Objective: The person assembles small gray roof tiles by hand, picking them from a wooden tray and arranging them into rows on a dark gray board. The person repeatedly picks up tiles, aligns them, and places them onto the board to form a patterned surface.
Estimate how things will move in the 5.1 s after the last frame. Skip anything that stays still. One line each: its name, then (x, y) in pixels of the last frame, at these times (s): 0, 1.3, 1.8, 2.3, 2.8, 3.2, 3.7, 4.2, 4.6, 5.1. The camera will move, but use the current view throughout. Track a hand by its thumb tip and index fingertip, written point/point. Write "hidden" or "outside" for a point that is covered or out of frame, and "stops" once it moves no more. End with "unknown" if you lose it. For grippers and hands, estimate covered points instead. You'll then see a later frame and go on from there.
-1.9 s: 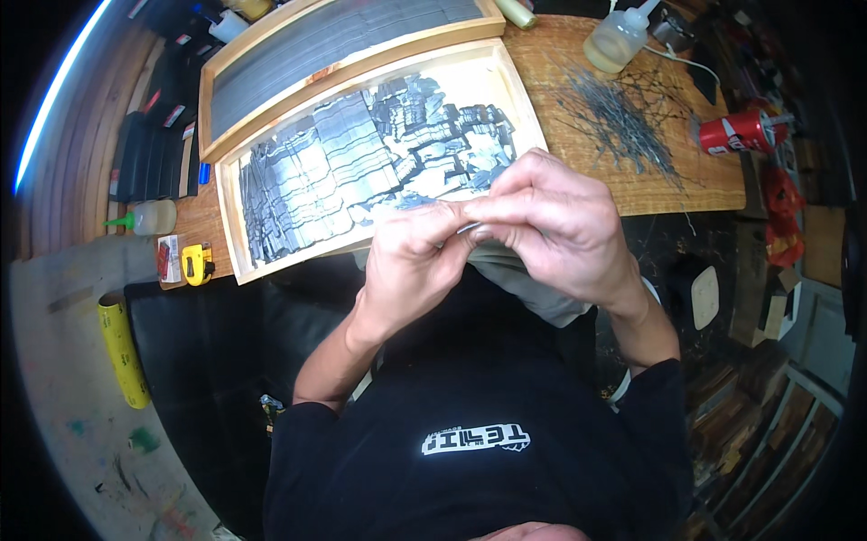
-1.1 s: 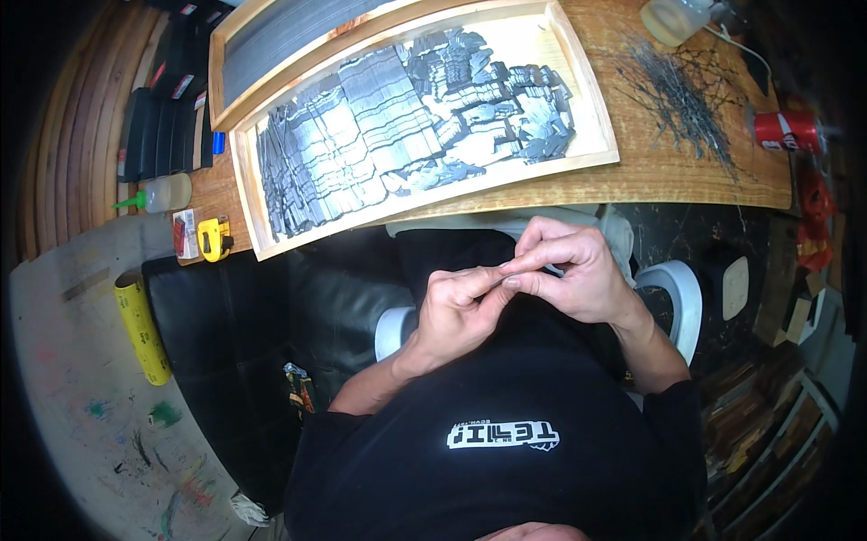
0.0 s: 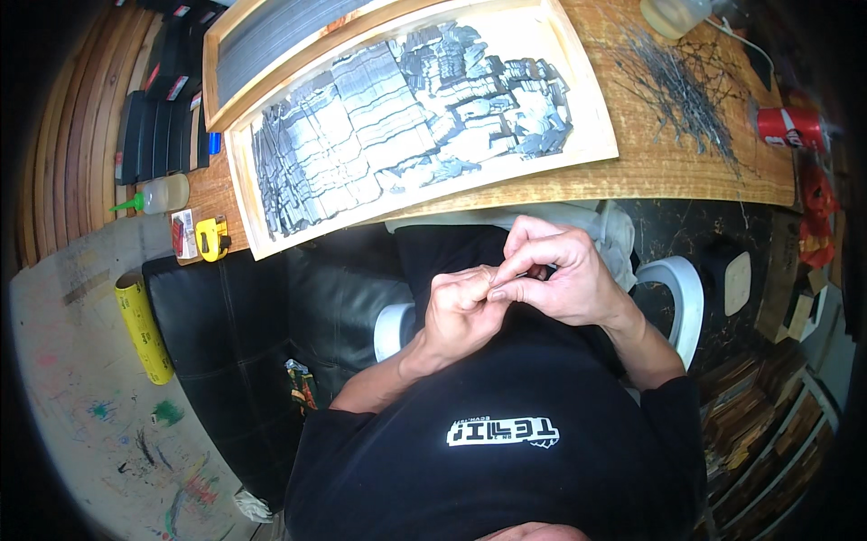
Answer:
stack of thin gray tile strips: (490, 287) (518, 269) (507, 252) (595, 213) (556, 272) (549, 255) (547, 268) (542, 285) (543, 286) (527, 243)
left hand: (508, 284)/(517, 272) (522, 281)/(531, 272) (514, 253)/(523, 247) (507, 228)/(525, 223) (550, 212)/(578, 224) (563, 243)/(581, 233) (565, 262)/(577, 258) (557, 276)/(579, 277) (561, 272)/(582, 270) (553, 246)/(570, 217)
right hand: (494, 299)/(495, 281) (508, 271)/(533, 261) (529, 298)/(520, 290) (570, 257)/(566, 253) (557, 324)/(550, 322) (542, 316)/(536, 311) (601, 239)/(598, 238) (534, 257)/(533, 244) (533, 249)/(529, 233) (525, 215)/(510, 195)

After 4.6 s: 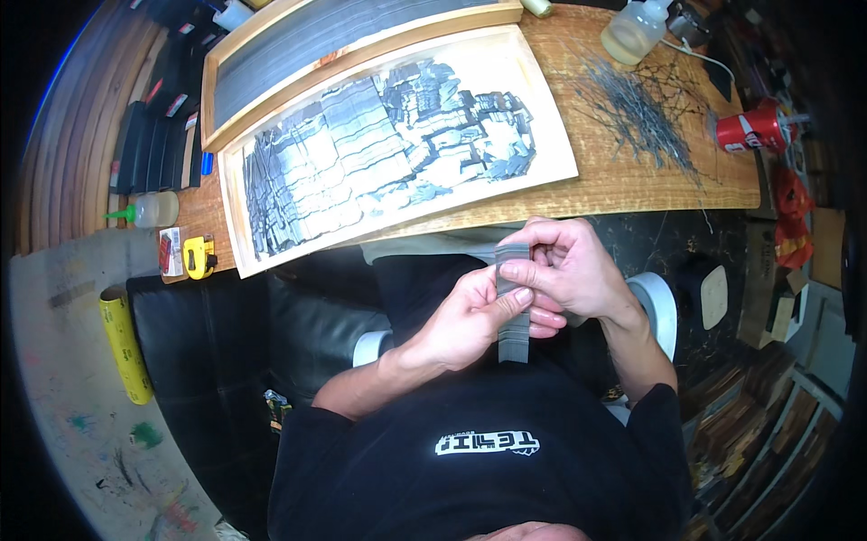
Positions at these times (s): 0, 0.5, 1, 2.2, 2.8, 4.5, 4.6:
stack of thin gray tile strips: (513, 302) (495, 257) outside outside outside hidden hidden
left hand: (530, 288)/(550, 285) (520, 260)/(535, 234) (371, 173)/(303, 145) (389, 169)/(345, 144) (396, 171)/(351, 144) (346, 151)/(324, 133) (338, 155)/(319, 139)
right hand: (503, 267)/(499, 253) (491, 229)/(478, 212) outside outside outside (209, 250)/(221, 241) (200, 293)/(209, 282)

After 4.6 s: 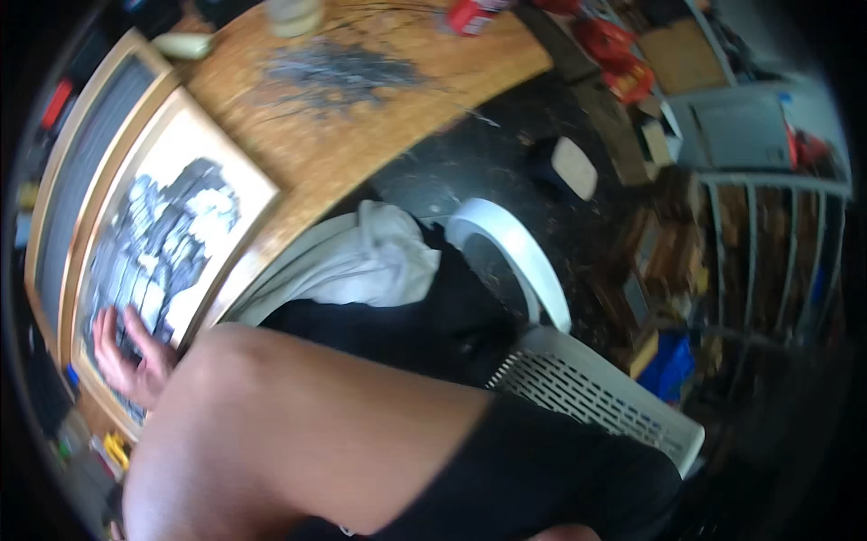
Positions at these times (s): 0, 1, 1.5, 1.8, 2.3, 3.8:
bundle of thin gray tile strips: hidden (152, 274) (151, 265) (151, 267) (131, 348) (121, 361)
left hand: (127, 316)/(108, 313) (175, 312)/(136, 290) (176, 313)/(135, 288) (169, 313)/(133, 292) (101, 340)/(103, 301) (97, 359)/(91, 337)
right hand: (134, 490)/(132, 477) (166, 292)/(159, 255) (167, 277)/(157, 238) (167, 275)/(171, 244) (159, 354)/(146, 333) (162, 284)/(178, 269)

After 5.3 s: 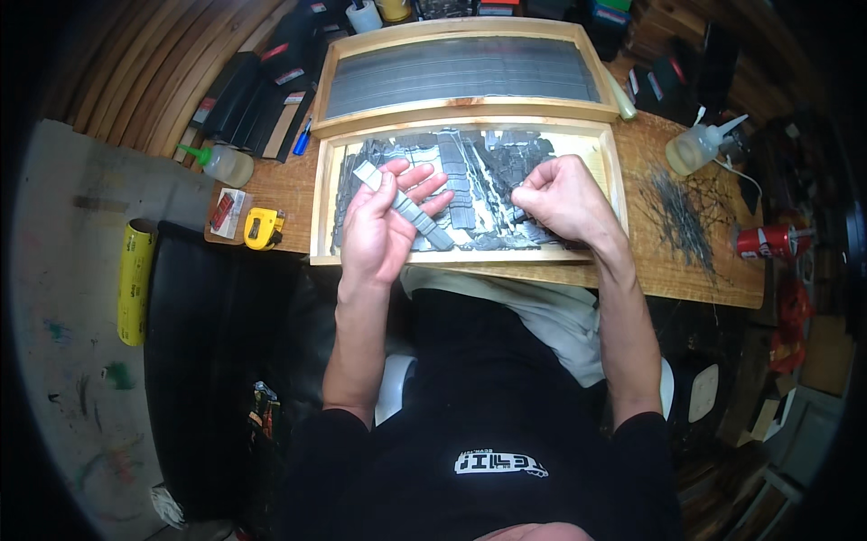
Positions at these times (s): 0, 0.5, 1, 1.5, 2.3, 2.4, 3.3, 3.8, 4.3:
bundle of thin gray tile strips: (404, 207) (459, 274) (453, 294) (419, 288) (423, 292) (422, 291) (509, 272) (526, 323) (523, 323)
left hand: (382, 174)/(405, 163) (445, 243)/(462, 219) (430, 265)/(451, 242) (387, 262)/(398, 245) (400, 264)/(419, 252) (398, 260)/(418, 249) (501, 240)/(508, 212) (526, 300)/(534, 280) (522, 297)/(530, 278)
right hand: (516, 197)/(526, 206) (498, 294)/(502, 284) (503, 351)/(494, 330) (491, 289)/(493, 281) (493, 206)/(510, 209) (500, 202)/(511, 207) (553, 311)/(556, 295) (550, 349)/(553, 339) (554, 367)/(556, 349)

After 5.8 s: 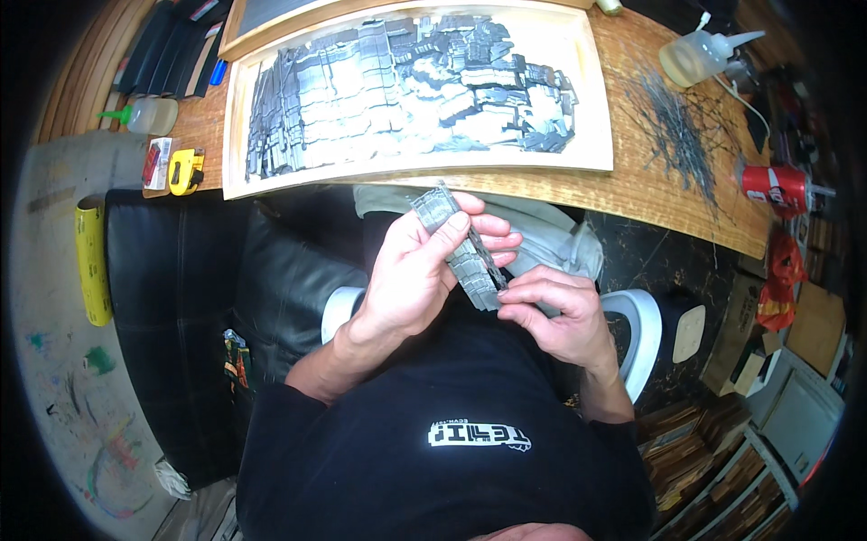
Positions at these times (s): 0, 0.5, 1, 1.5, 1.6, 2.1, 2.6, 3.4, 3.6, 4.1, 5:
bundle of thin gray tile strips: (461, 250) (456, 251) (453, 250) (445, 246) (446, 248) (445, 250) (460, 260) (526, 273) (524, 267) (518, 253) (519, 262)
left hand: (455, 212)/(480, 198) (446, 209)/(470, 191) (442, 208)/(467, 187) (450, 209)/(466, 185) (451, 209)/(465, 184) (442, 213)/(457, 184) (462, 228)/(491, 206) (534, 255)/(545, 246) (531, 249)/(539, 237) (514, 227)/(532, 224) (527, 244)/(534, 229)
right hand: (503, 314)/(505, 294) (503, 322)/(509, 309) (507, 320)/(512, 306) (516, 304)/(516, 293) (517, 301)/(514, 287) (511, 299)/(505, 285) (495, 338)/(494, 317) (504, 343)/(509, 328) (505, 339)/(511, 323) (503, 319)/(511, 309) (495, 336)/(496, 316)

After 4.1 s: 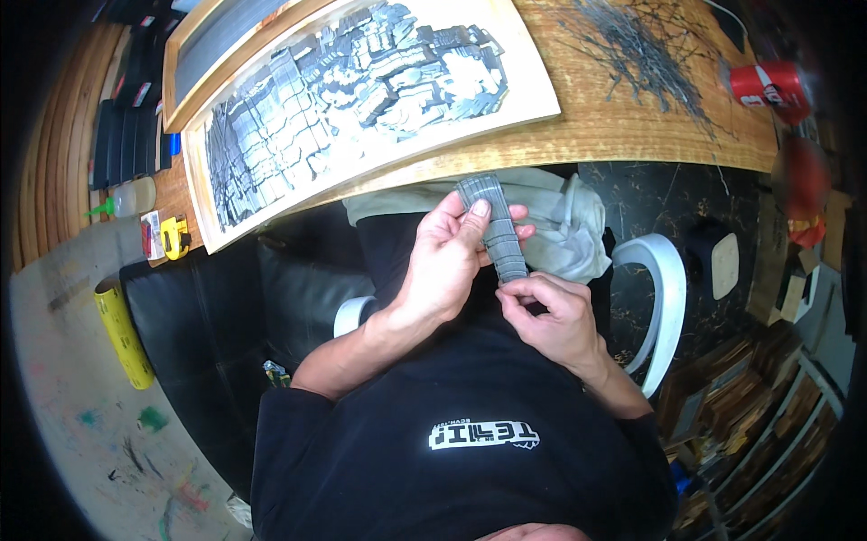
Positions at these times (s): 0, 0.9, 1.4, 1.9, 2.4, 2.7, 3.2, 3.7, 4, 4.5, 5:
bundle of thin gray tile strips: (496, 230) (498, 240) (498, 234) (501, 236) (492, 238) (496, 241) (496, 237) (502, 238) (500, 238) (495, 233) (499, 266)
left hand: (482, 205)/(503, 195) (499, 219)/(505, 200) (489, 220)/(485, 195) (473, 225)/(476, 218) (470, 223)/(468, 222) (480, 226)/(487, 213) (503, 211)/(512, 202) (473, 177)/(509, 192) (488, 199)/(512, 195) (504, 212)/(510, 202) (514, 248)/(519, 225)
right hand: (499, 302)/(506, 290) (493, 322)/(489, 301) (498, 306)/(497, 294) (500, 308)/(501, 294) (501, 308)/(499, 296) (505, 314)/(502, 303) (488, 311)/(483, 289) (493, 314)/(489, 292) (499, 309)/(496, 292) (495, 311)/(494, 293) (698, 222)/(600, 161)

